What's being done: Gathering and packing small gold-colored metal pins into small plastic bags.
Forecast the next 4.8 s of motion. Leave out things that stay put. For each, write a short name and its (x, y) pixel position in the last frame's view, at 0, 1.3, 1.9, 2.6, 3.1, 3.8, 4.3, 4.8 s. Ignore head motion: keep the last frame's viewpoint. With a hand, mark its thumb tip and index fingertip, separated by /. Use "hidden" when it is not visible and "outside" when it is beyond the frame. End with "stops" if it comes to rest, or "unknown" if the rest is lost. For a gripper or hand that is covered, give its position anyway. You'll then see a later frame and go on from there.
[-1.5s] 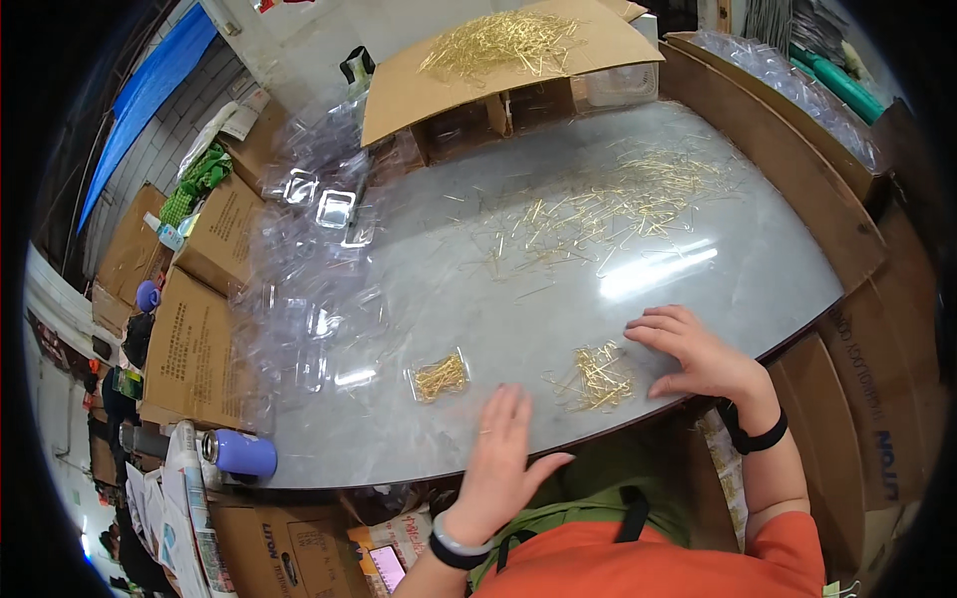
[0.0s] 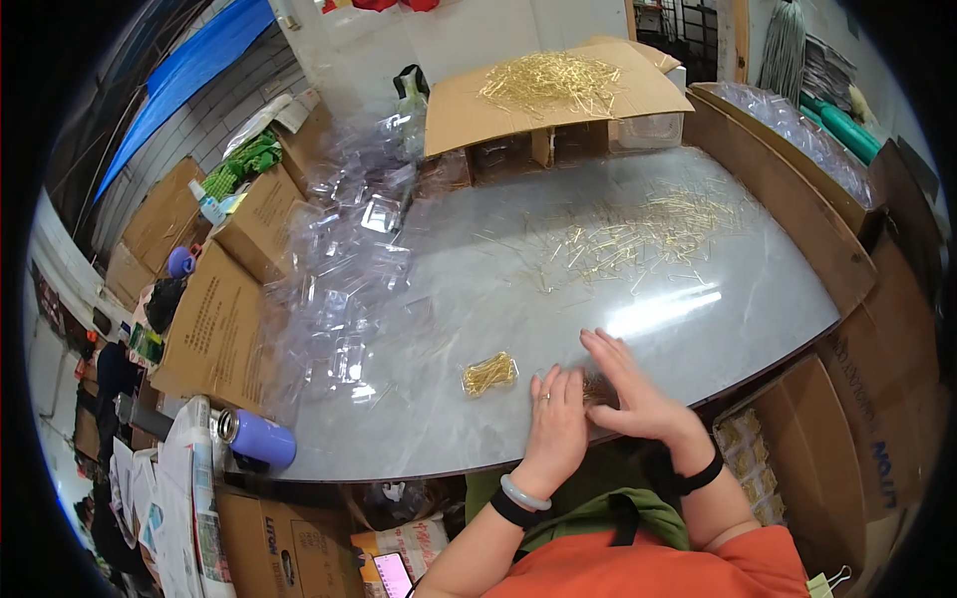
clear plastic box of gold pins: (489, 374) (489, 374) (489, 374) (489, 374) (489, 374) (489, 374) (479, 407) (557, 483)
small pile of gold pins: (597, 393) (591, 402) (561, 403) (575, 409) (583, 406) (564, 406) (562, 409) (549, 420)
left hand: (583, 405)/(578, 368) (573, 419)/(573, 370) (540, 456)/(528, 415) (568, 436)/(556, 377) (571, 424)/(573, 383) (450, 400)/(449, 395) (459, 425)/(462, 431) (535, 494)/(536, 500)
right hand: (583, 408)/(586, 337) (593, 415)/(594, 356) (580, 421)/(569, 390) (585, 431)/(569, 384) (594, 424)/(587, 376) (592, 415)/(577, 389) (587, 423)/(572, 394) (576, 428)/(558, 402)

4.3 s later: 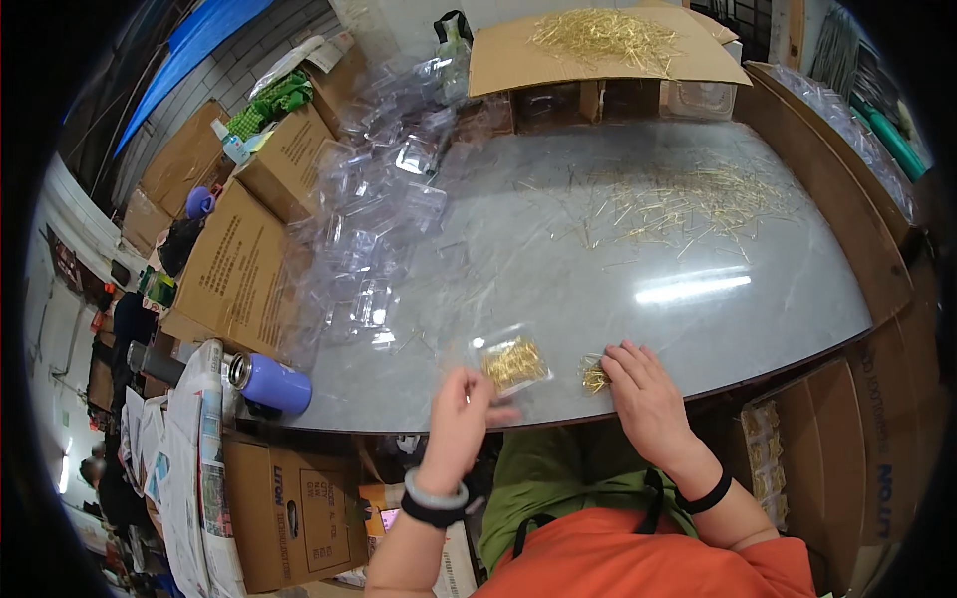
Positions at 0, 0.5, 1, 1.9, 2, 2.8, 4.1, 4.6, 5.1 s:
clear plastic box of gold pins: (511, 363) (582, 452) (557, 461) (567, 377) (567, 379) (590, 366) (591, 362) (607, 364) (596, 370)
small pile of gold pins: (597, 374) (582, 383) (557, 456) hidden hidden hidden hidden hidden hidden
left hand: (487, 381)/(490, 387) (557, 461)/(558, 467) (543, 469)/(550, 469) (552, 396)/(536, 369) (558, 396)/(540, 361) (581, 389)/(573, 348) (580, 386)/(572, 349) (590, 390)/(585, 349) (589, 407)/(577, 360)
right hand: (620, 391)/(608, 358) (609, 396)/(593, 366) (582, 467)/(566, 448) (584, 382)/(581, 358) (584, 383)/(582, 355) (603, 395)/(613, 355) (608, 344)/(605, 336) (623, 344)/(622, 328) (610, 372)/(609, 335)

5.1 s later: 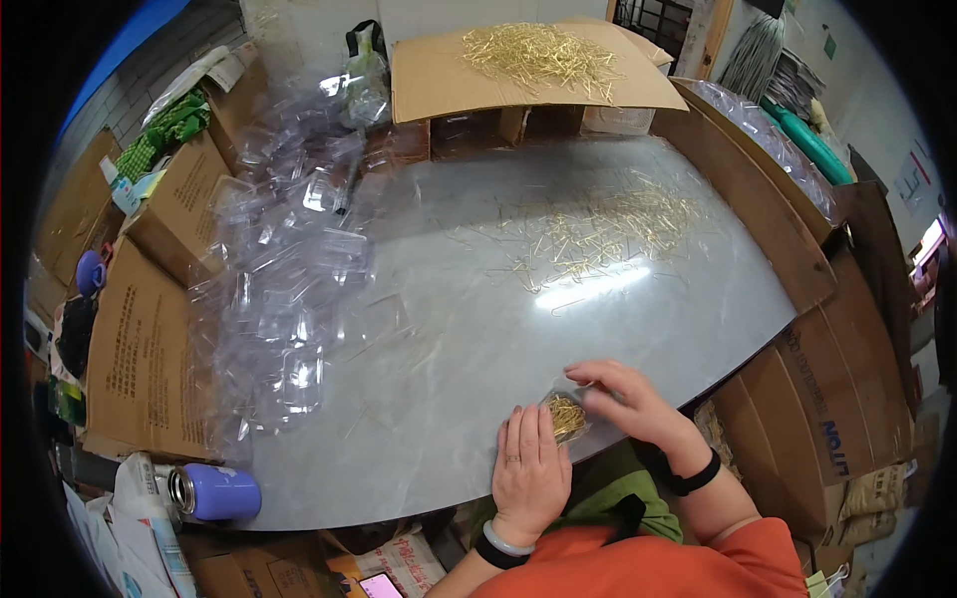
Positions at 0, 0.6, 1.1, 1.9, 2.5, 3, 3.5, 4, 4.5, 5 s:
clear plastic box of gold pins: (564, 416) (549, 419) (549, 418) (551, 417) (550, 417) (551, 417) (548, 414) (544, 424) (541, 429) (555, 419)
left hand: (560, 449)/(542, 409) (548, 455)/(530, 413) (547, 452)/(527, 411) (548, 452)/(532, 409) (546, 452)/(530, 410) (547, 450)/(528, 410) (546, 450)/(531, 412) (545, 450)/(526, 410) (545, 448)/(518, 404) (554, 449)/(533, 403)
right hand: (577, 414)/(571, 379) (580, 425)/(587, 412) (582, 414)/(590, 408) (593, 402)/(596, 399) (574, 411)/(580, 402) (574, 439)/(581, 405) (563, 425)/(568, 386) (555, 437)/(553, 398) (551, 441)/(542, 405) (559, 438)/(554, 393)

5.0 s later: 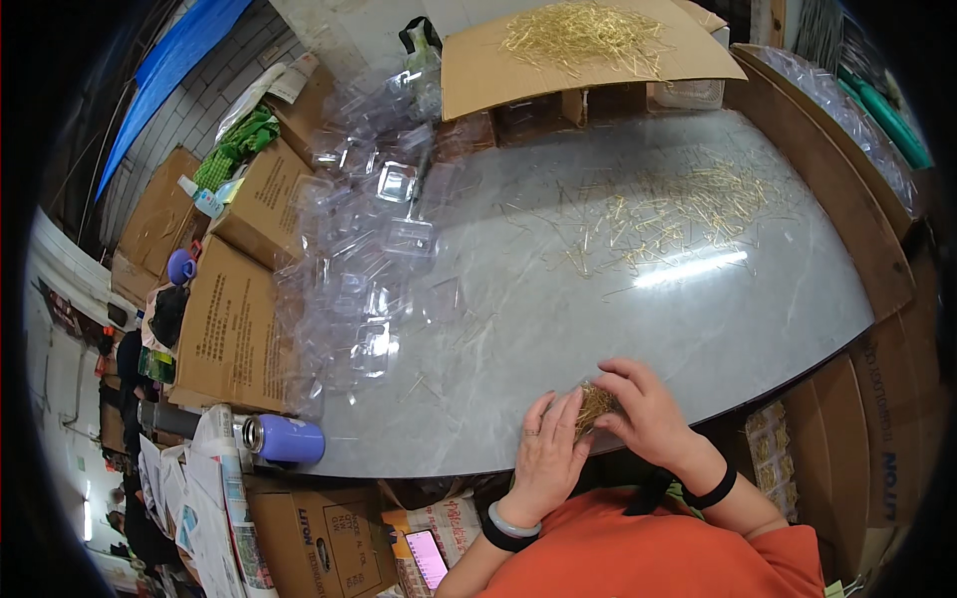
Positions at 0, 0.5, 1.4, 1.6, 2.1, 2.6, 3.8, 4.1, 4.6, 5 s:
clear plastic box of gold pins: (591, 407) (573, 418) (594, 390) (595, 391) (597, 392) (597, 395) (613, 396) (613, 397) (609, 401) (604, 408)
left hand: (589, 436)/(570, 389) (583, 458)/(540, 385) (576, 439)/(550, 392) (592, 439)/(566, 394) (593, 424)/(563, 376) (594, 419)/(585, 385) (620, 435)/(572, 378) (612, 425)/(581, 371) (616, 427)/(592, 381) (610, 441)/(589, 388)
right hand: (593, 426)/(590, 381) (567, 436)/(577, 381) (588, 419)/(594, 368) (601, 425)/(606, 359) (619, 415)/(628, 354) (610, 415)/(610, 356) (651, 404)/(657, 376) (635, 428)/(646, 398) (633, 414)/(631, 378) (611, 415)/(618, 366)

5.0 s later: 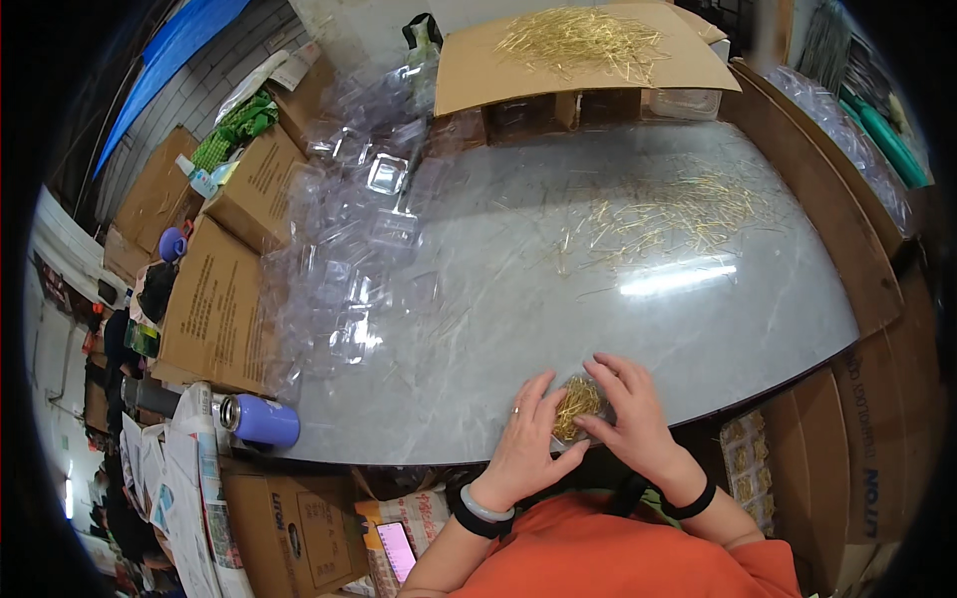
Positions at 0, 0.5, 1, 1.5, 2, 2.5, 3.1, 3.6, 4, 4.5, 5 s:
clear plastic box of gold pins: (576, 407) (569, 406) (560, 416) (553, 417) (562, 422) (577, 423) (582, 414) (576, 414) (567, 414) (553, 420) (556, 422)
left hand: (581, 441)/(562, 386) (568, 423)/(561, 388) (571, 439)/(541, 382) (576, 448)/(523, 377) (575, 453)/(537, 378) (587, 449)/(571, 398) (568, 433)/(563, 399) (564, 431)/(559, 398) (565, 430)/(560, 399) (562, 442)/(531, 379) (570, 472)/(536, 402)
right hand: (583, 414)/(591, 365) (592, 426)/(583, 391) (566, 424)/(571, 375) (549, 429)/(562, 381) (554, 436)/(567, 393) (586, 438)/(583, 392) (589, 428)/(591, 395) (578, 440)/(588, 392) (587, 412)/(586, 400) (570, 430)/(568, 396) (561, 451)/(563, 398)

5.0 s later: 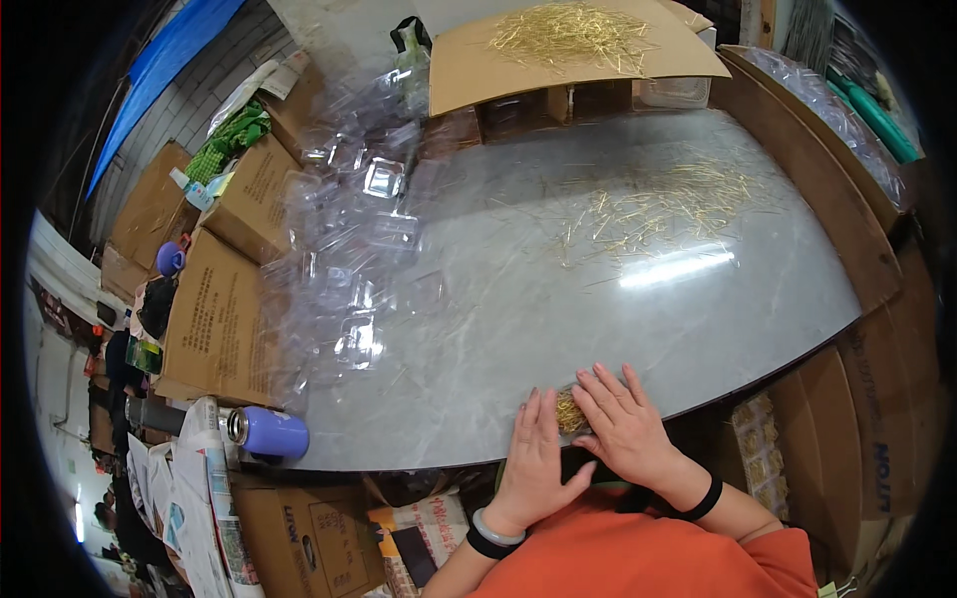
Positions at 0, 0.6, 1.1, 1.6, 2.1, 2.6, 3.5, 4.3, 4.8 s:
clear plastic box of gold pins: (573, 413) (762, 314) (818, 277) stops
bunch of loose gold pins: (609, 223) (609, 223) (609, 223) (608, 222) (563, 303) (565, 315) (565, 315) (565, 315) (554, 363)
left hand: (587, 464)/(549, 395) (527, 451)/(482, 395) (475, 413)/(415, 381) (573, 420)/(521, 368) (539, 416)/(477, 368) (587, 436)/(579, 374) (573, 421)/(552, 365) (580, 421)/(579, 384) (577, 415)/(540, 359)
right hand: (577, 443)/(576, 390) (756, 339)/(769, 307) (812, 291)/(834, 266) (591, 243)/(588, 198) (553, 335)/(530, 294) (587, 410)/(584, 359) (590, 419)/(574, 397) (589, 366)/(598, 341) (611, 405)/(602, 377)

